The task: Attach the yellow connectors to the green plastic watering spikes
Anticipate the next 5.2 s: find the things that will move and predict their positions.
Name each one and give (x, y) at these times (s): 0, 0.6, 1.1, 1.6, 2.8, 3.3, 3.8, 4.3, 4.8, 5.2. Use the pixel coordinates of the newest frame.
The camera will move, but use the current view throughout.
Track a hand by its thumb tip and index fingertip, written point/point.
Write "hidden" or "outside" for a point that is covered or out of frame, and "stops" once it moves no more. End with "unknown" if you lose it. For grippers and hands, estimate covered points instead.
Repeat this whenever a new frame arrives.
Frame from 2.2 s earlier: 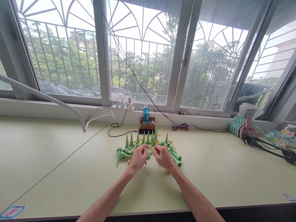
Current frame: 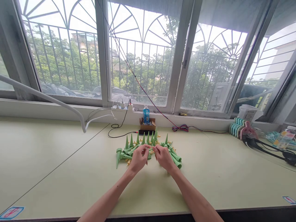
right hand: (154, 147)/(157, 155) (152, 150)/(153, 154) (152, 149)/(156, 156) (152, 150)/(152, 154) (153, 148)/(153, 153) (153, 147)/(154, 153) (153, 147)/(154, 152) (153, 149)/(152, 152) (153, 148)/(155, 155) (153, 149)/(153, 152)

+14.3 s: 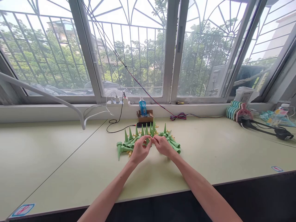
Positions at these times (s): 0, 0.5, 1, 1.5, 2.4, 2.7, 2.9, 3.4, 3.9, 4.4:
green plastic watering spike: (148, 142) (148, 140) (149, 140) (152, 142) (153, 143) (151, 143) (151, 143) (152, 144) stops
left hand: (151, 142)/(152, 139) (151, 141)/(150, 133) (152, 143)/(150, 136) (154, 143)/(156, 139) (155, 144)/(157, 141) (153, 144)/(155, 140) (152, 144)/(154, 141) (152, 145)/(154, 141) (150, 144)/(149, 140) (149, 146)/(150, 142)
right hand: (152, 138)/(156, 145) (152, 138)/(155, 145) (155, 134)/(157, 141) (154, 135)/(154, 140) (154, 135)/(155, 139) (153, 138)/(154, 140) (153, 138)/(154, 140) (153, 138)/(155, 141) (154, 139)/(155, 141) (155, 135)/(154, 136)

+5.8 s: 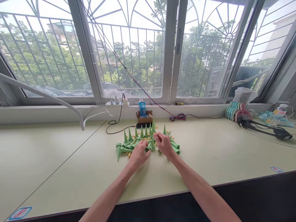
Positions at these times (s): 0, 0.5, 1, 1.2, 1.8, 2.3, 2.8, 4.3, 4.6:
left hand: (149, 151)/(148, 148) (150, 147)/(148, 147) (147, 139)/(148, 138) (147, 139)/(147, 138) (148, 140)/(147, 140) stops
right hand: (155, 135)/(157, 142) (157, 133)/(158, 140) (159, 132)/(159, 138) (159, 133)/(159, 138) (161, 135)/(159, 139) (161, 142)/(158, 138) (160, 143)/(157, 139) stops

